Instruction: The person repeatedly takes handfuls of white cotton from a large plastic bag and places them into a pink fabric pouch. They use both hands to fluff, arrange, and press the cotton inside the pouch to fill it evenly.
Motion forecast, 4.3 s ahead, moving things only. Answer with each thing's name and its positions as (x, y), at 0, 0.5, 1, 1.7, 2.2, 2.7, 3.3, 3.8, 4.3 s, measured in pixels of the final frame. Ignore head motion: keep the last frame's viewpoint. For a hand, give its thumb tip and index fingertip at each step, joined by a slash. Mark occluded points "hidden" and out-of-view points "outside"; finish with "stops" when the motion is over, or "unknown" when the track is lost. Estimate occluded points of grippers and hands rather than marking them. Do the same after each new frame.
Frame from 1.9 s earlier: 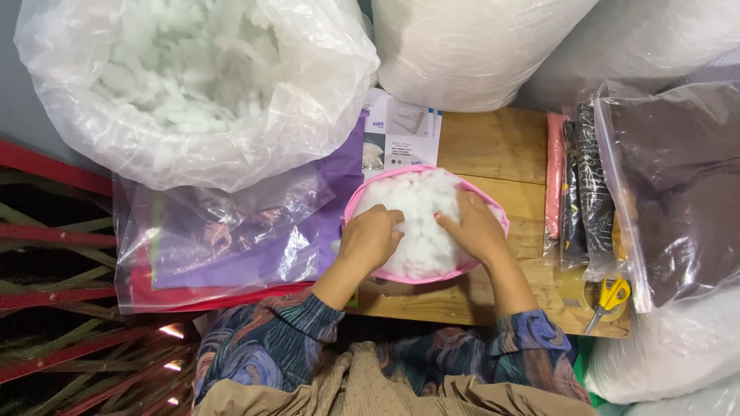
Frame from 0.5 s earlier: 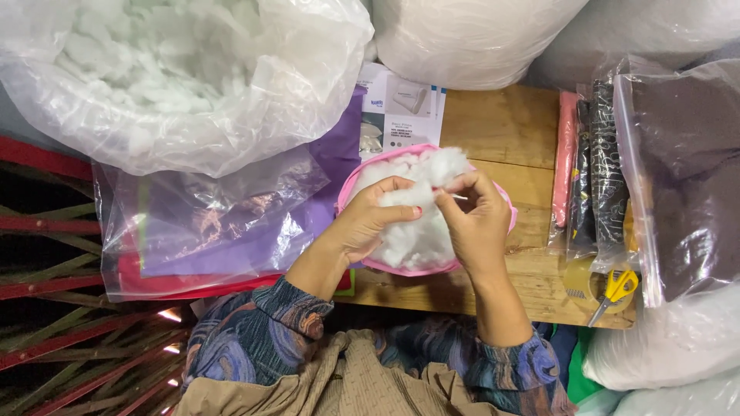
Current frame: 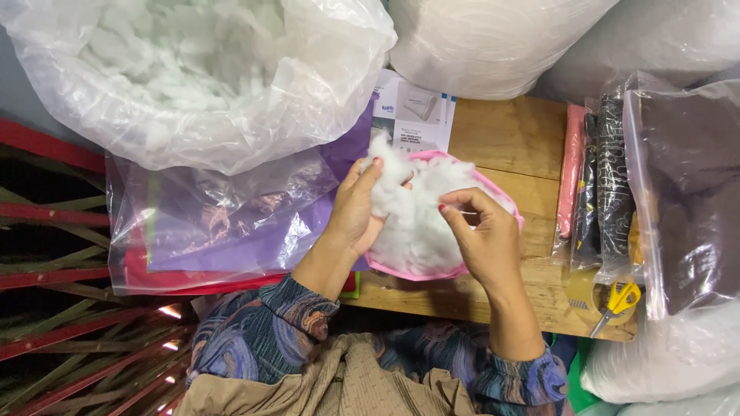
white cotton stuffing: (391, 183) (402, 192) (423, 205) (426, 214) (426, 212) stops
left hand: (382, 162)/(383, 164) (384, 167)/(385, 171) (384, 187)/(369, 174) (404, 208)/(408, 197) (397, 217)/(401, 217) (395, 216)/(402, 210) (382, 236)/(395, 218) (406, 229)/(408, 217) (390, 233)/(402, 203)
right hand: (442, 208)/(444, 200) (398, 227)/(410, 201) (474, 189)/(481, 187) (448, 202)/(446, 180) (470, 195)/(465, 186) (445, 205)/(452, 186) (401, 211)/(409, 184) (443, 224)/(441, 205) (413, 250)/(431, 206)

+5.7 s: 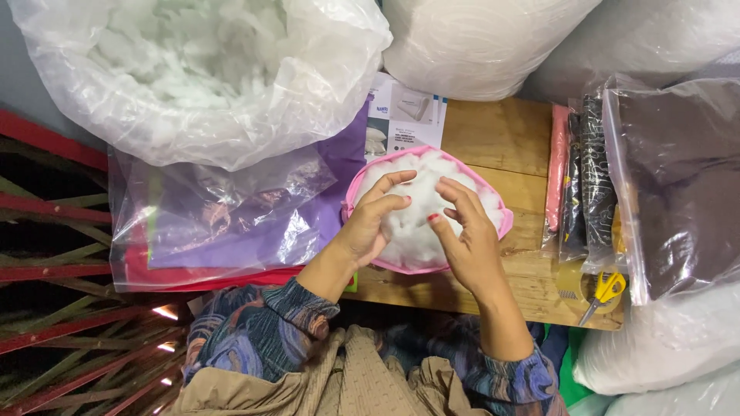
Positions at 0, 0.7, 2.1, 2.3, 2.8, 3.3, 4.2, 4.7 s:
white cotton stuffing: (424, 208) (443, 195) (425, 209) (427, 207) (422, 204) (424, 206) (452, 196) (422, 204)
left hand: (403, 201)/(409, 173) (413, 205)/(418, 185) (396, 206)/(402, 185) (402, 218)/(413, 201) (393, 226)/(391, 193) (440, 240)/(424, 198) (412, 215)/(406, 180) (414, 252)/(409, 218)
right hand: (431, 215)/(435, 186) (484, 186)/(485, 187) (459, 207)/(459, 189) (429, 221)/(426, 207) (423, 230)/(420, 205) (449, 193)/(452, 170) (477, 189)/(486, 166) (464, 213)/(454, 195)

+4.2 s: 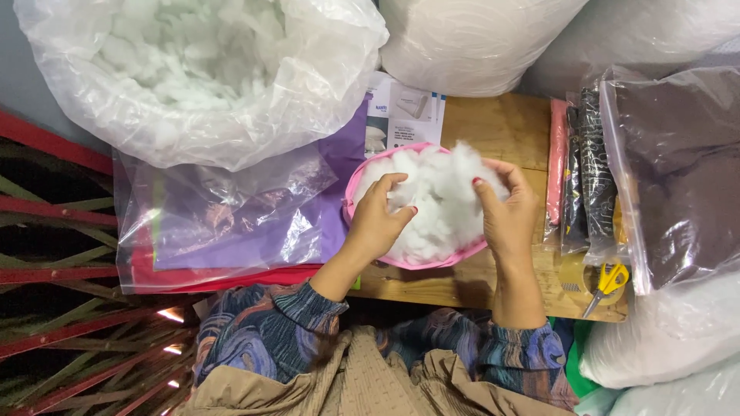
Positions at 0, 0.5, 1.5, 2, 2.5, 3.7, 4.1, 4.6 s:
white cotton stuffing: (451, 191) (422, 200) (428, 203) (429, 196) (433, 189) (424, 204) stops
left hand: (412, 211)/(404, 176) (415, 248)/(409, 215) (438, 216)/(431, 202) (425, 204)/(420, 195) (416, 195)/(412, 186) (411, 237)/(406, 208) (412, 231)/(410, 201) (391, 228)/(393, 214)
right hand: (475, 183)/(484, 160) (464, 208)/(453, 191) (440, 213)/(445, 178) (449, 204)/(458, 171) (462, 196)/(474, 162) (439, 202)/(450, 187) (453, 191)/(461, 174) (396, 206)/(396, 183)

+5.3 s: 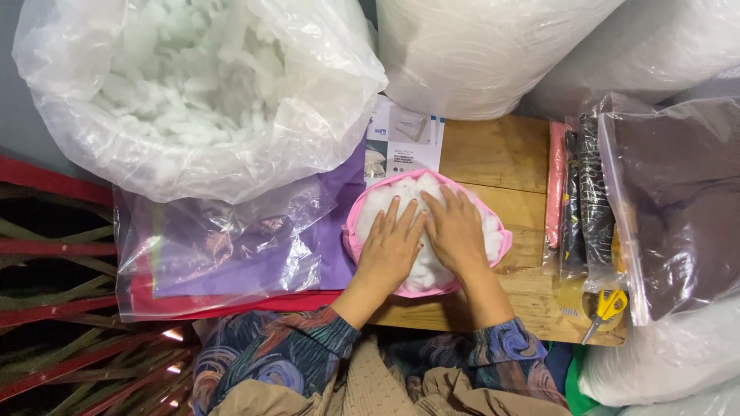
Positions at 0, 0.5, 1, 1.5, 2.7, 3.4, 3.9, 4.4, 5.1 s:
white cotton stuffing: (423, 229) (414, 232) (427, 229) (418, 229) (424, 223) (394, 239) stops
left hand: (418, 245)/(422, 216) (389, 241)/(389, 214) (431, 272)/(422, 227) (406, 273)/(409, 229) (413, 258)/(417, 214) (278, 125)/(274, 102) (246, 75)/(243, 57) (238, 72)/(264, 85) (183, 69)/(204, 68)
right hand: (426, 219)/(423, 195) (429, 233)/(434, 212) (443, 243)/(444, 211) (425, 271)/(429, 230) (421, 238)/(420, 204) (277, 125)/(247, 96) (280, 39)/(272, 33) (263, 56)/(294, 50) (235, 79)/(211, 38)

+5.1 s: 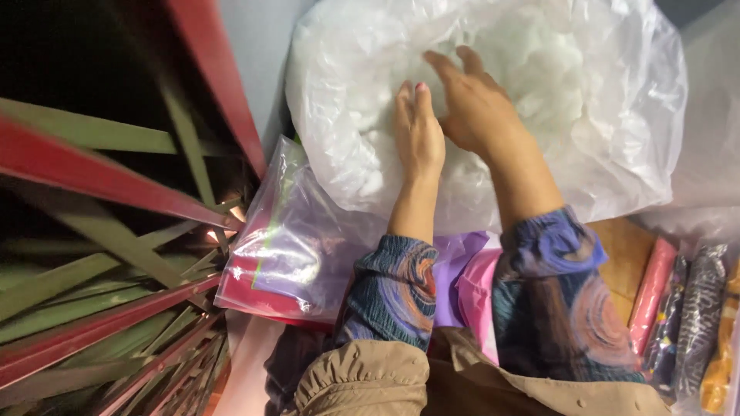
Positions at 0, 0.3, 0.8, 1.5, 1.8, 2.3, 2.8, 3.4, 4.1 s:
handful of white cotton: hidden hidden hidden (694, 151) outside (694, 208) (609, 148) (537, 96) (598, 312)
left hand: (420, 88)/(410, 83) (473, 94)/(472, 101) (393, 110)/(406, 105) (643, 185)/(703, 86) outside (615, 227)/(691, 192) (405, 141)/(417, 79) (510, 118)/(524, 75) (605, 311)/(604, 293)
right hand: (441, 107)/(434, 59) (475, 95)/(467, 87) (432, 118)/(425, 110) (677, 179)/(719, 171) outside (678, 223)/(689, 215) (413, 145)/(419, 87) (520, 117)/(546, 107) (597, 328)/(609, 331)

